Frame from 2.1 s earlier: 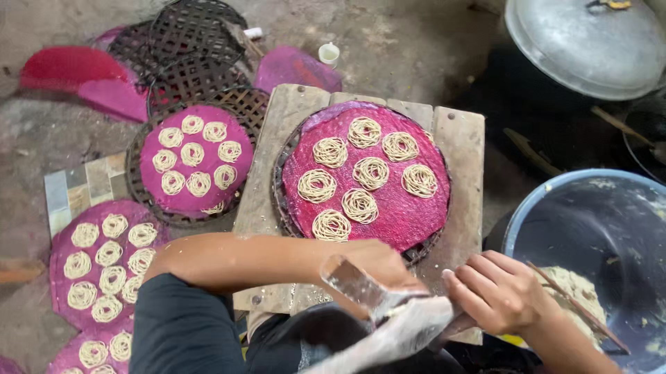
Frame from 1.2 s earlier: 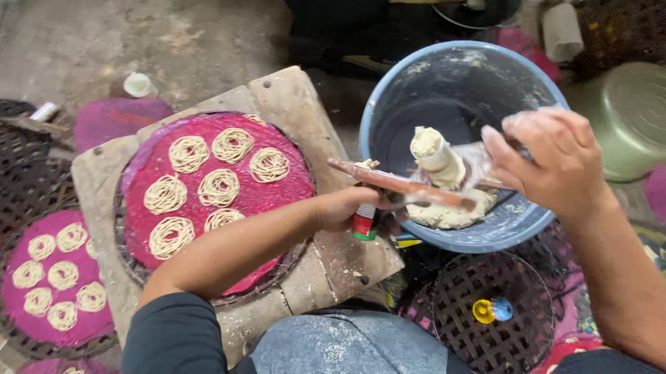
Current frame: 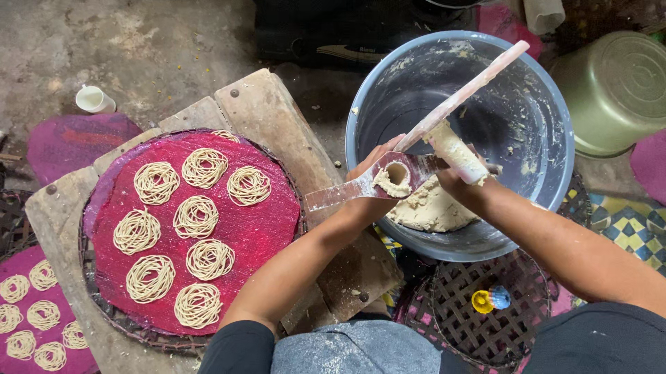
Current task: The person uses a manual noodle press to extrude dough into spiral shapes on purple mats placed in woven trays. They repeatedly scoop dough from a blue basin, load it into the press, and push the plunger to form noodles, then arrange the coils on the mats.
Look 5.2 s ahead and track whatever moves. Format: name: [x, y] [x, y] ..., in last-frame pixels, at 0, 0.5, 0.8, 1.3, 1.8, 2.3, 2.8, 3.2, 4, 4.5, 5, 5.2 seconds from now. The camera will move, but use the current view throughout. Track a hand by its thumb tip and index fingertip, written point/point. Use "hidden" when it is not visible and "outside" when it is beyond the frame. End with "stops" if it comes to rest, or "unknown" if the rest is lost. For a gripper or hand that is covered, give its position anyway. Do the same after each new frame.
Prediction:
wooden noodle press: [408, 164] [403, 158] [359, 134] [352, 177] [317, 171] [216, 153] [183, 172] [210, 222] [172, 233] [164, 224] [140, 213] [156, 197]
wooden dough stick: [489, 169] [478, 201] [450, 192] [443, 191] [432, 208] [280, 221] [245, 203] [270, 210] [241, 213] [293, 205] [216, 216] [205, 231]
left hand: [415, 178]/[405, 138] [413, 168]/[398, 129] [365, 151]/[351, 111] [363, 205]/[361, 169] [316, 188]/[308, 150] [232, 166]/[193, 131] [198, 182]/[149, 156] [234, 239]/[220, 198] [196, 250]/[172, 214] [179, 239]/[160, 211] [174, 222]/[121, 194] [181, 209]/[137, 185]
right hand: [440, 166]/[440, 165] [425, 189]/[432, 193] [471, 200]/[460, 191] [381, 204]/[381, 201] [354, 204]/[354, 199] [312, 226]/[292, 205] [277, 207]/[263, 188] [238, 240]/[233, 227] [211, 241]/[189, 214] [240, 229]/[228, 215] [251, 223]/[226, 207] [245, 231]/[220, 210]

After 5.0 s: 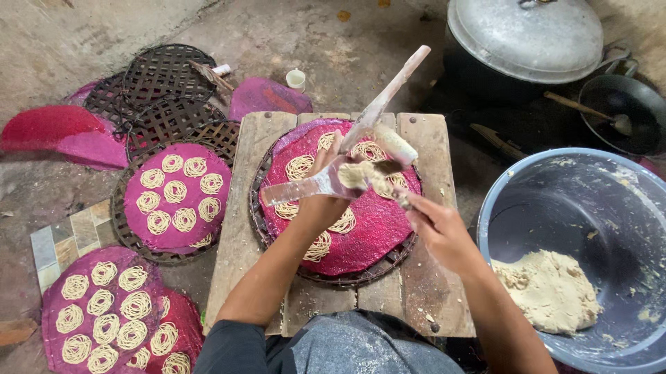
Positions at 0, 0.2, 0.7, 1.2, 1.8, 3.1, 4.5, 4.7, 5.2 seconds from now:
wooden noodle press: [349, 168] [360, 165] [419, 220] [375, 292] [355, 228] [366, 202] [394, 179] [382, 191] [318, 210]
wooden dough stick: [401, 197] [391, 202] [571, 287] stops
left hand: [361, 186]/[350, 150] [365, 182]/[358, 151] [392, 258]/[403, 251] [376, 307]/[376, 280] [321, 251]/[303, 204] [281, 152]/[298, 151] [333, 208]/[330, 180] [304, 186]/[313, 169] [207, 178]/[235, 183]
right hand: [408, 218]/[396, 198] [402, 221]/[397, 196] [517, 240]/[568, 195] [393, 316]/[400, 299] [401, 283]/[373, 250] [404, 217]/[421, 223] [424, 194]/[420, 209] [417, 205]/[407, 230] [353, 216]/[370, 216]

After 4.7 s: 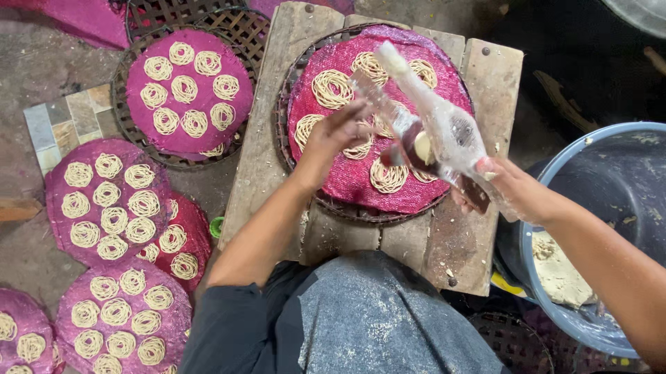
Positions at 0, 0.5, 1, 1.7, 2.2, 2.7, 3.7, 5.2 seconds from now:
wooden noodle press: [439, 137] [361, 146] [359, 148] [376, 137] [450, 117] [494, 80] [486, 70] [486, 70]
left hand: [357, 116]/[364, 96] [239, 82]/[274, 96] [238, 87]/[275, 100] [313, 122]/[336, 135] [288, 175]/[289, 149] [278, 162]/[278, 142] [294, 104]/[285, 95] [291, 82]/[285, 76]
right hand: [479, 163]/[453, 187] [401, 161]/[413, 162] [390, 159]/[404, 172] [411, 155]/[411, 142] [478, 164]/[443, 156] [483, 118]/[519, 108] [458, 159]/[472, 152] [465, 147]/[472, 140]

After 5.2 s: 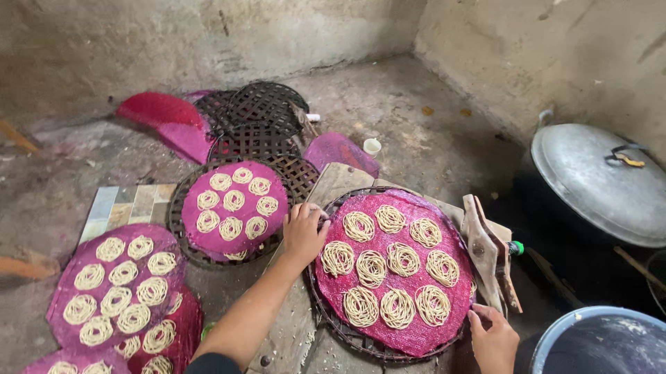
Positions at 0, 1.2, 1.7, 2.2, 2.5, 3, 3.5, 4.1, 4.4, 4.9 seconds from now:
red mesh mat with noodle coils: [393, 268] [393, 268] [389, 252] [398, 258] [397, 263] [395, 262] [393, 250] [276, 218] [175, 258] [142, 319]
left hand: [328, 223]/[324, 218] [325, 216]/[320, 212] [331, 217]/[328, 213] [333, 223]/[329, 212] [335, 231]/[328, 215] [331, 215]/[330, 205] [343, 200]/[344, 192] [198, 179]/[190, 164] [92, 256]/[74, 240] [60, 338]/[48, 330]
right hand: [470, 311]/[475, 305] [463, 296]/[467, 292] [459, 288]/[463, 285] [468, 295]/[472, 295] [473, 308]/[480, 303] [465, 302]/[478, 293] [454, 257]/[472, 255] [355, 210]/[362, 203] [231, 232]/[222, 231] [173, 283]/[168, 287]

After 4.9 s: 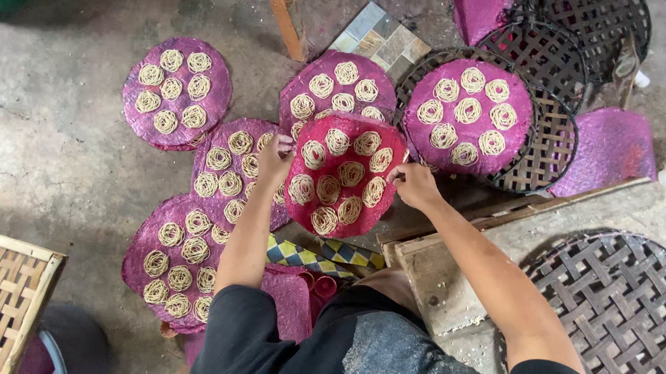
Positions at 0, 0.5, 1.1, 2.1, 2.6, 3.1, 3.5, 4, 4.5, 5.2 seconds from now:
red mesh mat with noodle coils: [343, 177] [273, 131] [253, 121] stops
left hand: [299, 148]/[294, 134] [206, 90]/[197, 70] [328, 174]/[326, 158] outside [622, 344]/[659, 325] [628, 357]/outside [646, 373]/outside [642, 370]/outside outside [535, 301]/[585, 267]
right hand: [392, 178]/[384, 177] [313, 125]/[307, 119] [430, 239]/[422, 217] outside outside outside outside outside outside outside

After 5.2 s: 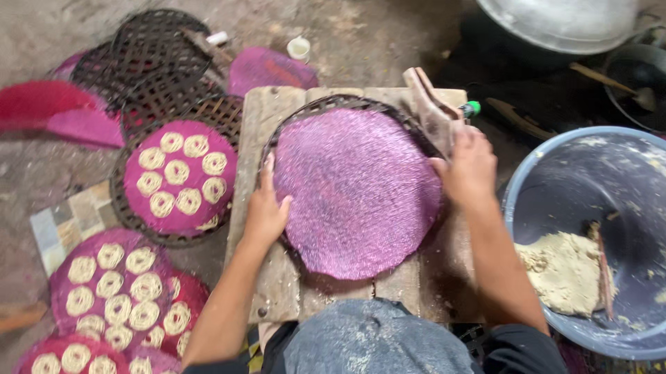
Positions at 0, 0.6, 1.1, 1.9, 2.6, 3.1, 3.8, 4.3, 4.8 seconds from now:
wooden noodle press: [437, 116] [376, 142] [298, 177] [310, 161] [319, 144] [294, 131] [290, 136] [299, 119] [315, 90]
light purple mesh mat: [356, 192] [343, 169] stops
left hand: [287, 202]/[266, 159] [261, 127]/[286, 108] [190, 158]/[227, 154] [209, 148]/[241, 146] [284, 200]/[277, 164] [191, 106]/[223, 114] [200, 118]/[221, 123] [242, 114]/[279, 122] [267, 154]/[261, 135]
right hand: [431, 163]/[456, 124] [409, 168]/[397, 177] [331, 185]/[343, 188] [333, 167]/[351, 164] [346, 155]/[353, 144] [325, 133]/[341, 147] [314, 134]/[329, 137] [326, 121]/[340, 130] [346, 106]/[346, 120]

